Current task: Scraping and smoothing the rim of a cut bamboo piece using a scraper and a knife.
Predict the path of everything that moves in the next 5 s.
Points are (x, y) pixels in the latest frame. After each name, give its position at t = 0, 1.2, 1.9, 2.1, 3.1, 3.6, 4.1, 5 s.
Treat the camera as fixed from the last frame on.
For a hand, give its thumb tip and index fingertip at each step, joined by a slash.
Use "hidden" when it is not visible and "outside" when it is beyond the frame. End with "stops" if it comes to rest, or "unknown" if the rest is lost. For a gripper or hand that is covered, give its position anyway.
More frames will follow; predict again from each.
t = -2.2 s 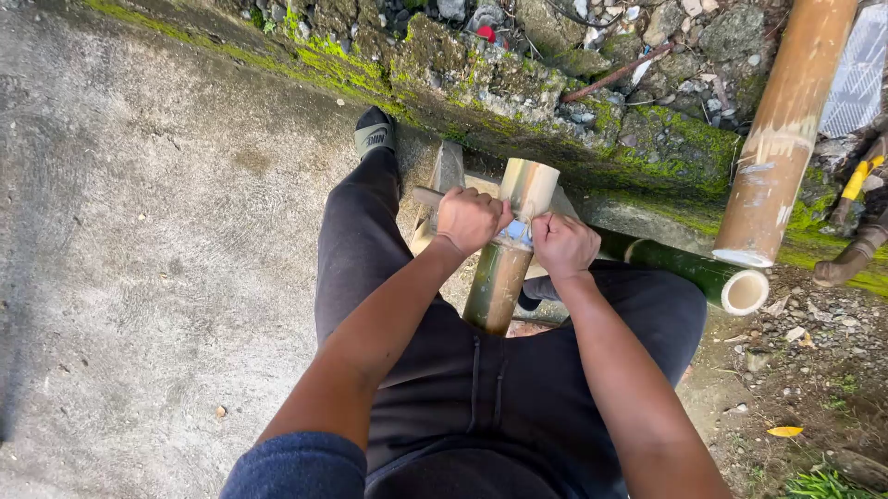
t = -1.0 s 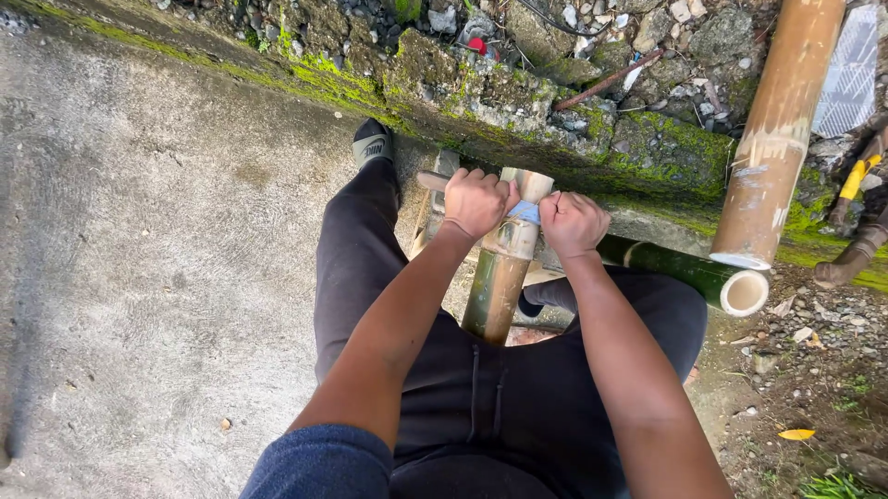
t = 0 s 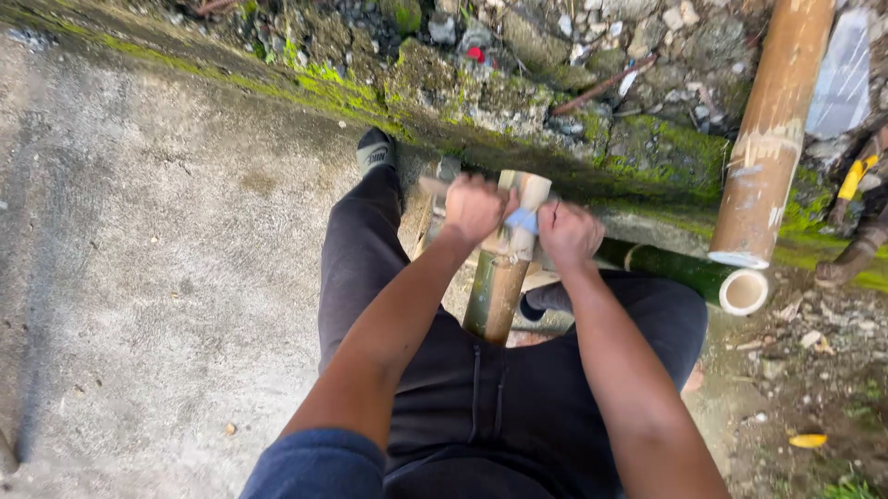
knife with wooden handle: (520, 219) (536, 163) (535, 156) (535, 157) (531, 171) (525, 191) (515, 229) (536, 161)
left hand: (513, 193)/(491, 205) (535, 131)/(512, 145) (533, 126)/(514, 138) (532, 125)/(512, 141) (521, 141)/(505, 156) (514, 165)/(497, 180) (503, 202)/(488, 217) (532, 130)/(512, 146)
right hand: (550, 202)/(553, 216) (571, 143)/(573, 165) (573, 141)/(576, 162) (573, 140)/(574, 158) (564, 151)/(569, 173) (556, 171)/(561, 191) (545, 208)/(552, 227) (572, 141)/(573, 160)

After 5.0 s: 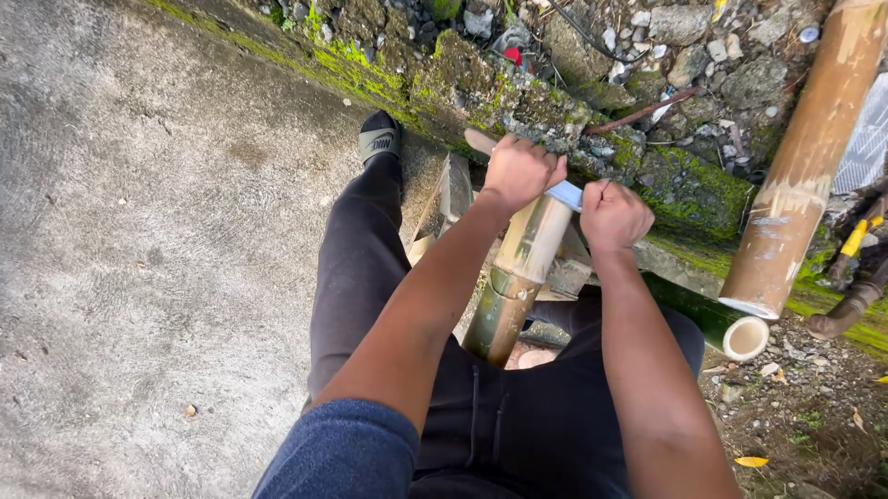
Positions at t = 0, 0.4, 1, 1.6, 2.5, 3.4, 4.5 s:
knife with wooden handle: (562, 193) (564, 193) (561, 210) (527, 278) (554, 188) (547, 201) (521, 267)
left hand: (563, 161)/(538, 174) (563, 162)/(540, 174) (559, 180)/(536, 193) (530, 256)/(502, 262) (552, 198)/(525, 179) (545, 212)/(519, 193) (517, 279)/(493, 258)
right hand: (603, 179)/(599, 197) (605, 177)/(603, 200) (599, 195)/(599, 211) (546, 267)/(560, 284) (570, 198)/(583, 199) (564, 210)/(579, 212) (537, 278)/(550, 278)

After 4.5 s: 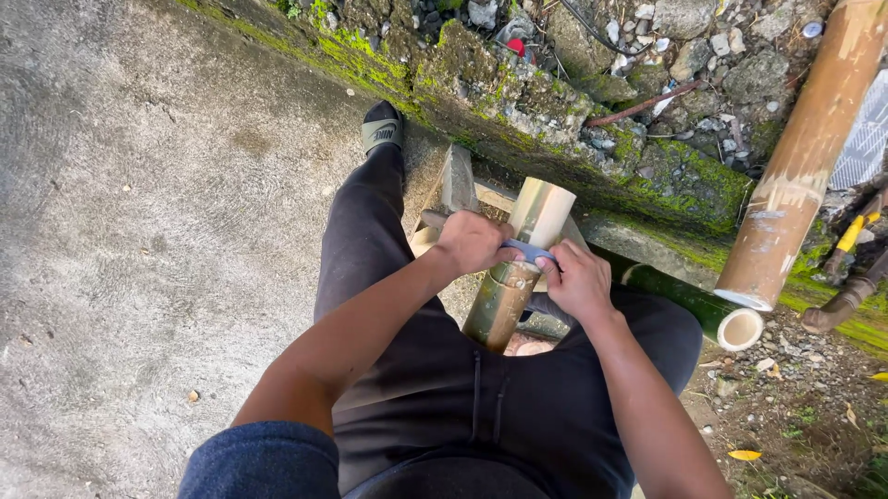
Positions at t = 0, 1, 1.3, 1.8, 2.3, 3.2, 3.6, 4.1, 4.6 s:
knife with wooden handle: (524, 249) (550, 214) (542, 236) (531, 250) (553, 175) stops
left hand: (520, 261)/(497, 241) (546, 223)/(522, 205) (537, 245)/(512, 225) (526, 259)/(503, 241) (549, 172)/(524, 164) (554, 171)/(529, 160) (551, 172)/(525, 162) (551, 170)/(525, 163) (549, 178)/(521, 167)
right hand: (540, 260)/(553, 260) (561, 223)/(576, 226) (554, 244)/(568, 245) (546, 260)/(558, 263) (565, 183)/(578, 186) (568, 181)/(580, 184) (566, 182)/(579, 181) (567, 184)/(578, 185) (567, 190)/(579, 194)

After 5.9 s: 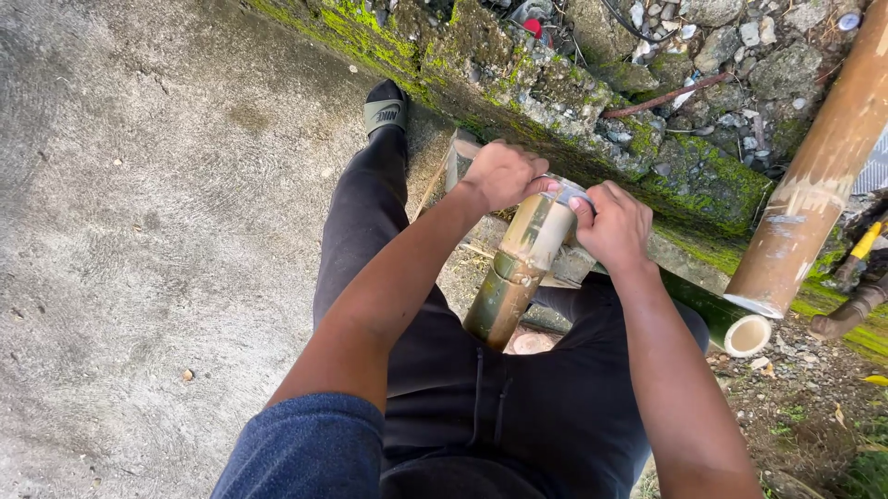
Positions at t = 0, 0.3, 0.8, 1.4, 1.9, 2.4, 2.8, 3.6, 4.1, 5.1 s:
knife with wooden handle: (562, 190) (560, 203) (546, 228) (549, 220) (567, 166) (573, 163) (574, 162) (572, 163) (566, 168) (565, 166)
left hand: (556, 189)/(530, 177) (549, 196)/(529, 186) (537, 226)/(515, 214) (541, 218)/(521, 205) (565, 174)/(543, 157) (567, 167)/(551, 149) (566, 170)/(552, 153) (566, 169)/(550, 152) stops
right hand: (576, 200)/(589, 200) (571, 209)/(585, 213) (556, 236)/(570, 239) (551, 229)/(572, 233) (576, 182)/(592, 180) (579, 177)/(598, 178) (579, 177)/(598, 180) (579, 176)/(597, 178) (574, 182)/(591, 180) (571, 179)/(589, 177)

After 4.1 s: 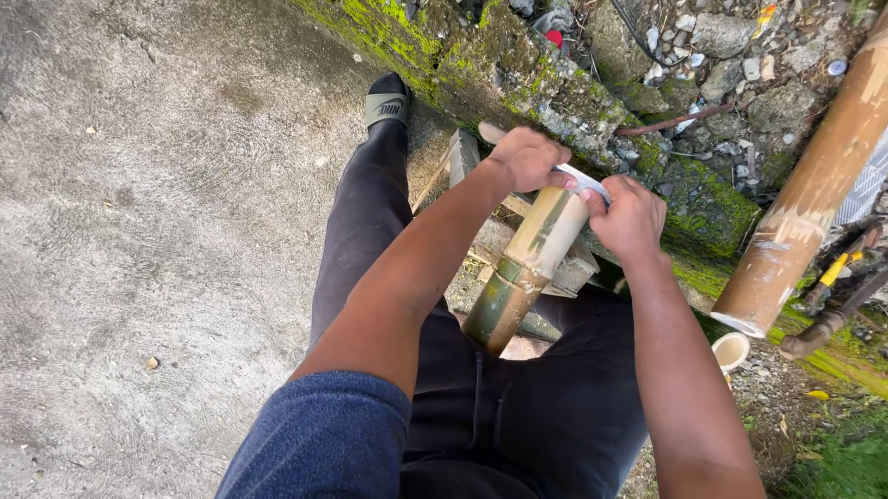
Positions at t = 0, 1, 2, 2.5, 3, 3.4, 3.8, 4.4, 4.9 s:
knife with wooden handle: (579, 177) (578, 176) (557, 207) (546, 221) (555, 215) (551, 221) (557, 214) (541, 230) (580, 175)
left hand: (573, 185)/(554, 166) (572, 181)/(557, 163) (550, 215)/(539, 198) (538, 234)/(522, 214) (545, 222)/(530, 205) (543, 232)/(526, 211) (546, 223)/(531, 205) (531, 237)/(518, 221) (572, 183)/(557, 164)
right hand: (586, 193)/(603, 192) (584, 190)/(601, 189) (565, 219)/(579, 218) (553, 234)/(569, 235) (560, 228)/(577, 229) (558, 233)/(575, 235) (564, 227)/(578, 226) (550, 240)/(566, 239) (586, 190)/(603, 191)

